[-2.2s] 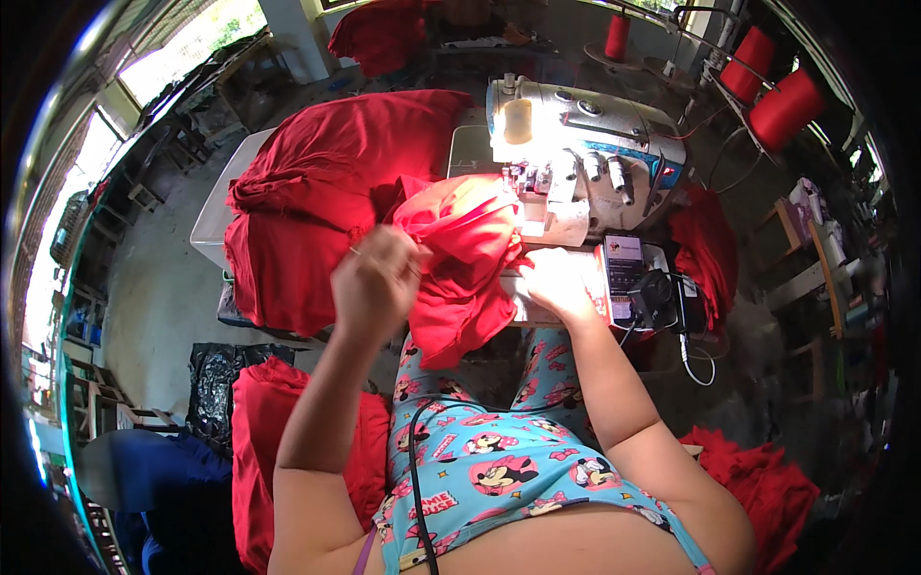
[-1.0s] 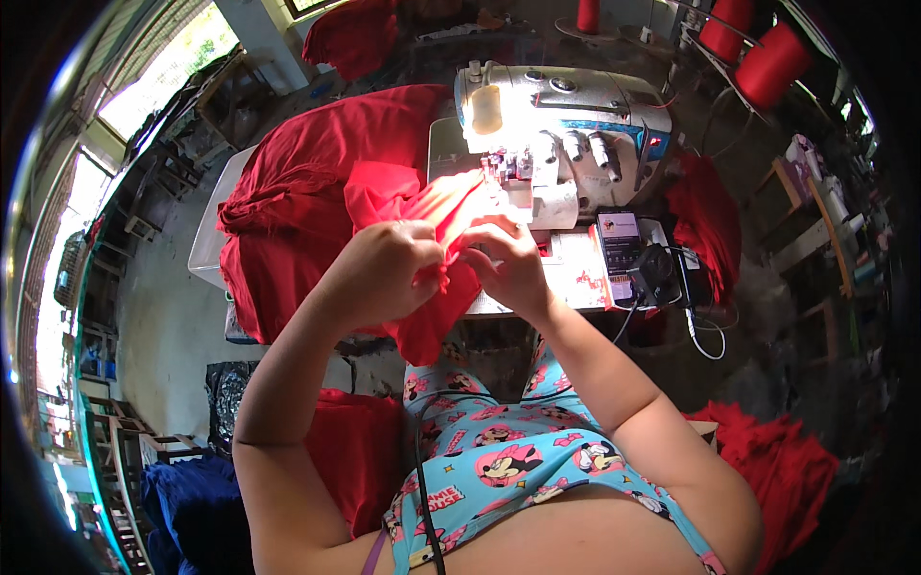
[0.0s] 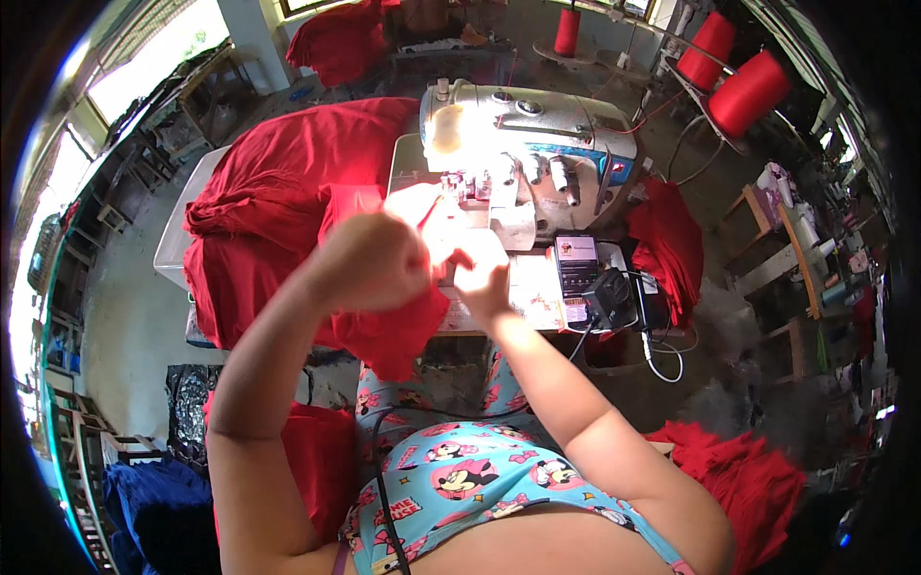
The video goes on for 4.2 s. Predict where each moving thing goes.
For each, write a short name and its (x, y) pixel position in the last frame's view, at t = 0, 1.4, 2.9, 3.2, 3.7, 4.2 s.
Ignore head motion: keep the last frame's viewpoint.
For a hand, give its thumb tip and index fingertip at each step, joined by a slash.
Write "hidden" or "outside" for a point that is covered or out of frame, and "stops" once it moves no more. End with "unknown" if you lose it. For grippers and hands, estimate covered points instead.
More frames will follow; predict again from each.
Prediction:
red T-shirt: (377, 295) (403, 279) (366, 248) (370, 271) (345, 261) (367, 315)
left hand: (414, 269)/(399, 266) (432, 227)/(431, 184) (420, 239)/(452, 224) (424, 224)/(445, 212) (435, 266)/(433, 255) (428, 230)/(440, 233)
right hand: (460, 258)/(447, 238) (443, 206)/(438, 187) (466, 250)/(456, 237) (452, 255)/(445, 243) (352, 359)/(340, 335) (446, 269)/(451, 251)

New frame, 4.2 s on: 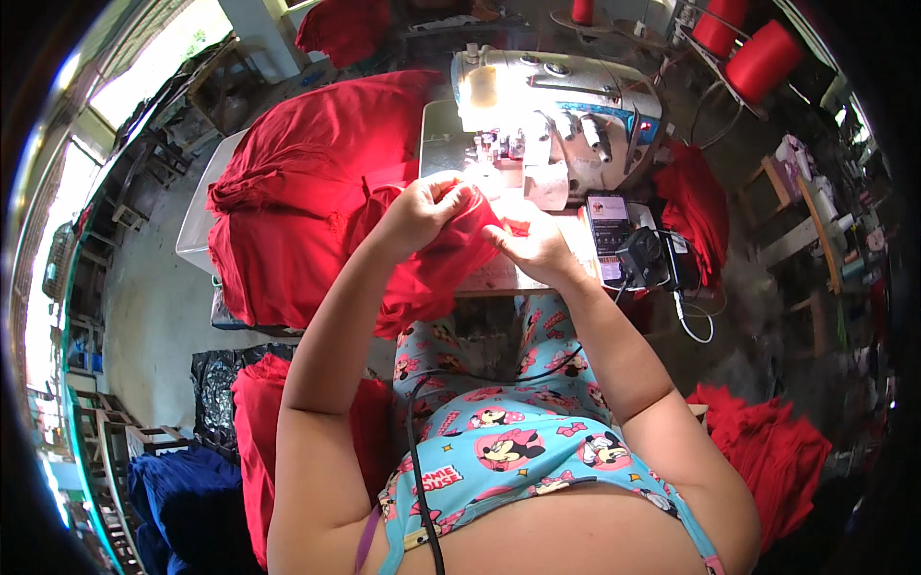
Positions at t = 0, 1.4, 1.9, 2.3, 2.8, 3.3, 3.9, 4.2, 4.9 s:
red T-shirt: (417, 259) (347, 185) (259, 343) (287, 412) (311, 457) (331, 442) (283, 445) stops
red T-shirt: hidden (255, 340) (255, 340) (255, 340) (255, 340) (255, 340) (317, 184) (306, 181) (320, 209)
right hand: (486, 224)/(490, 207) (671, 66)/(629, 21) unknown

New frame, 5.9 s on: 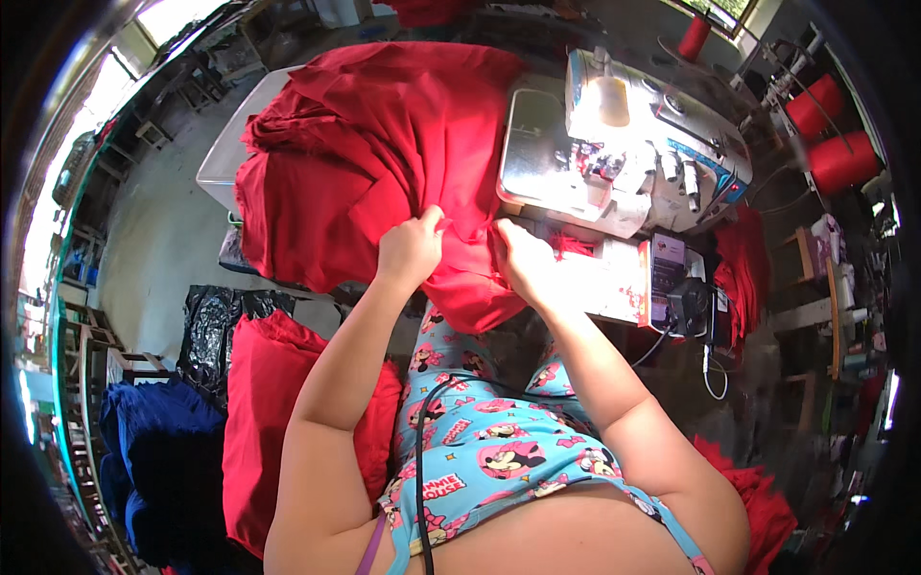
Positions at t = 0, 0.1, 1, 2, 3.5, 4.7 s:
red T-shirt: (417, 187) (414, 178) (419, 168) (419, 168) (419, 168) (398, 182)
red fabric sleeve piece: hidden hidden (740, 269) (632, 310) (469, 333) (476, 302)
left hand: (443, 227)/(438, 212) (443, 229)/(440, 206) (450, 263)/(455, 246) (590, 324)/(606, 268) (417, 301)/(409, 290) (461, 256)/(442, 247)
right hand: (500, 235)/(498, 224) (501, 240)/(499, 228) (741, 258)/(746, 254) (639, 296)/(653, 278) (509, 347)/(515, 327) (470, 252)/(485, 240)

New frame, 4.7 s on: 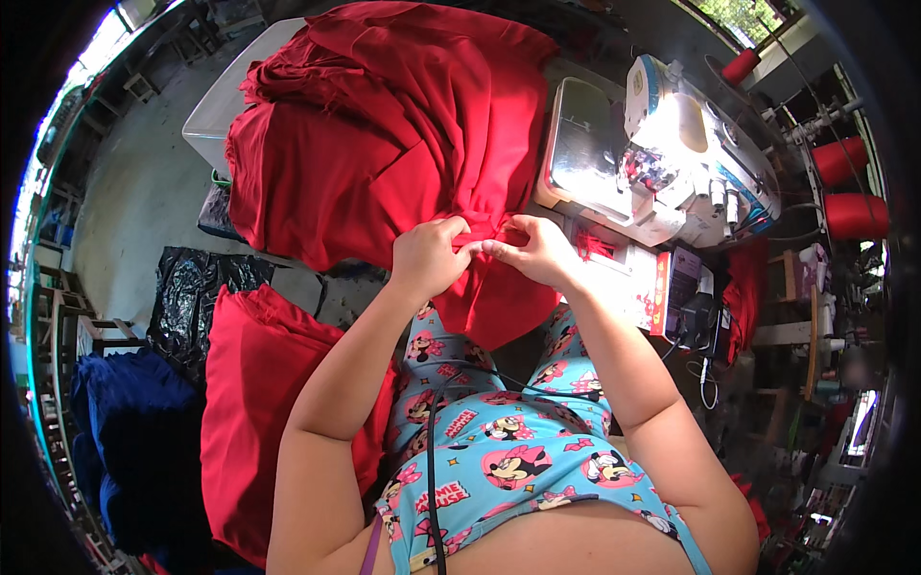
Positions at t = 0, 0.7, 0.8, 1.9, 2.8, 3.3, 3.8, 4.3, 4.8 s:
red T-shirt: (424, 158) (424, 144) (424, 143) (428, 147) (413, 159) (428, 157) (446, 127) (475, 108) (481, 106)
red fabric sleeve piece: (494, 298) (485, 296) (485, 296) (474, 305) (481, 301) (491, 301) (481, 302) (534, 235) (549, 221)
left hand: (483, 247)/(461, 234) (471, 227)/(468, 218) (468, 225)/(466, 216) (382, 247)/(392, 232) (414, 281)/(410, 277) (430, 254)/(416, 269) (414, 226)/(414, 219) (593, 161)/(582, 155) (598, 158)/(592, 139)
right hand: (492, 244)/(506, 232) (493, 243)/(501, 232) (486, 246)/(494, 233) (449, 246)/(437, 233) (450, 242)/(435, 227) (467, 242)/(455, 226) (479, 232)/(486, 217) (590, 194)/(587, 190) (606, 191)/(606, 197)

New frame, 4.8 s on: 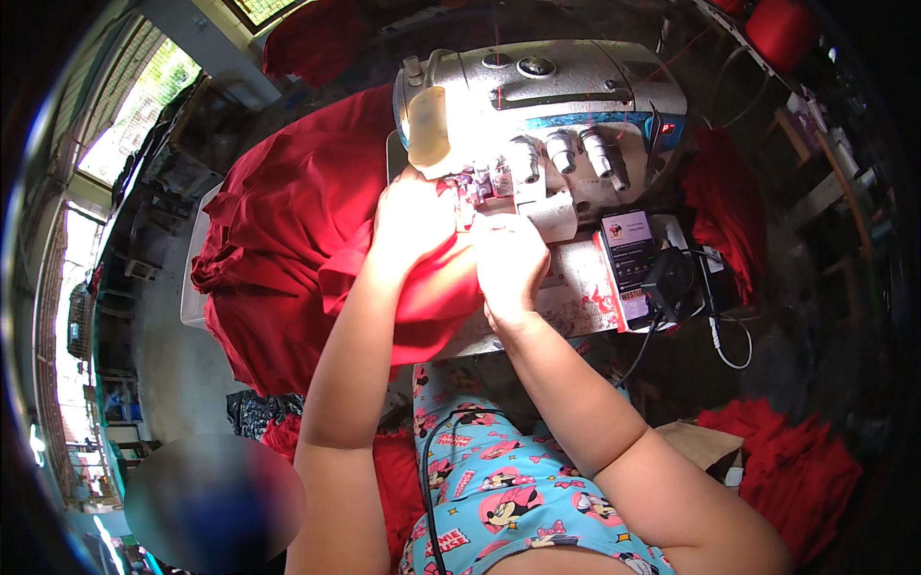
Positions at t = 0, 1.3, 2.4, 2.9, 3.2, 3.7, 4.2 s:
red T-shirt: (317, 237) (306, 276) (302, 264) (309, 255) (307, 265) (320, 248) (296, 278)
red fabric sleeve piece: (439, 287) (447, 267) (427, 238) (448, 223) (408, 223) (426, 240) (425, 240)
left hand: (456, 195)/(444, 177) (411, 250)/(408, 230) (456, 247)/(445, 246) (457, 258)/(432, 236) (423, 256)/(412, 247) (427, 288)/(414, 256) (393, 255)/(399, 235)
right hand: (480, 222)/(485, 227) (507, 276)/(494, 267) (483, 215)/(449, 217) (462, 209)/(453, 196) (484, 201)/(477, 188) (502, 269)/(489, 252) (504, 246)/(492, 231)

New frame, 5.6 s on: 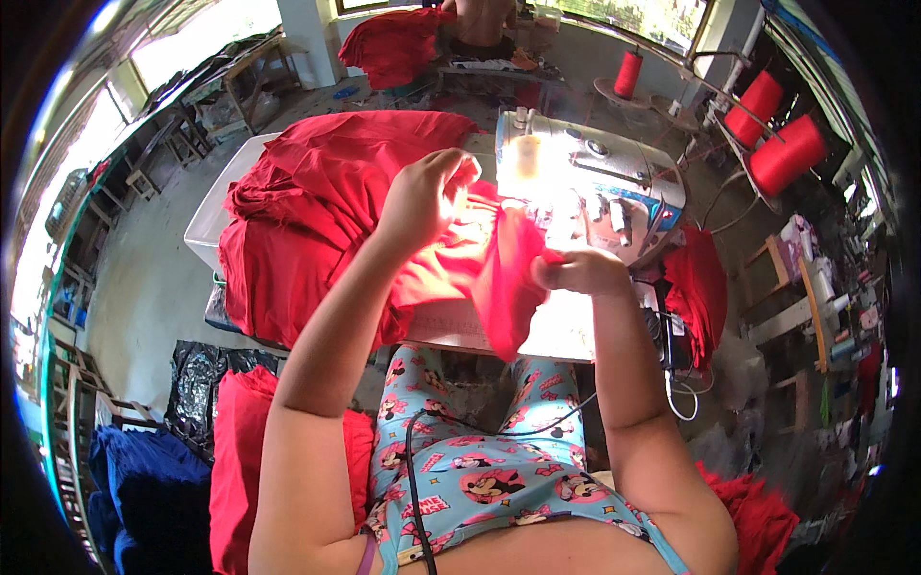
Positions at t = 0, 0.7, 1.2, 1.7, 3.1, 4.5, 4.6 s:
red T-shirt: (360, 223) (369, 222) (377, 197) (373, 220) (389, 258) (375, 251) (367, 257)
red fabric sleeve piece: (507, 273) (498, 195) (433, 323) (470, 311) (470, 296) (462, 254) (456, 262)
left hand: (466, 191)/(474, 177) (500, 333)/(487, 323) (515, 327)/(503, 316) (494, 317)/(484, 298) (477, 266)/(466, 250) (450, 205)/(438, 215) (473, 227)/(455, 231)
right hand: (521, 271)/(520, 289) (545, 206)/(515, 199) (473, 204)/(468, 193) (532, 305)/(540, 304) (521, 293)/(530, 280) (484, 329)/(490, 319) (450, 353)/(463, 335)

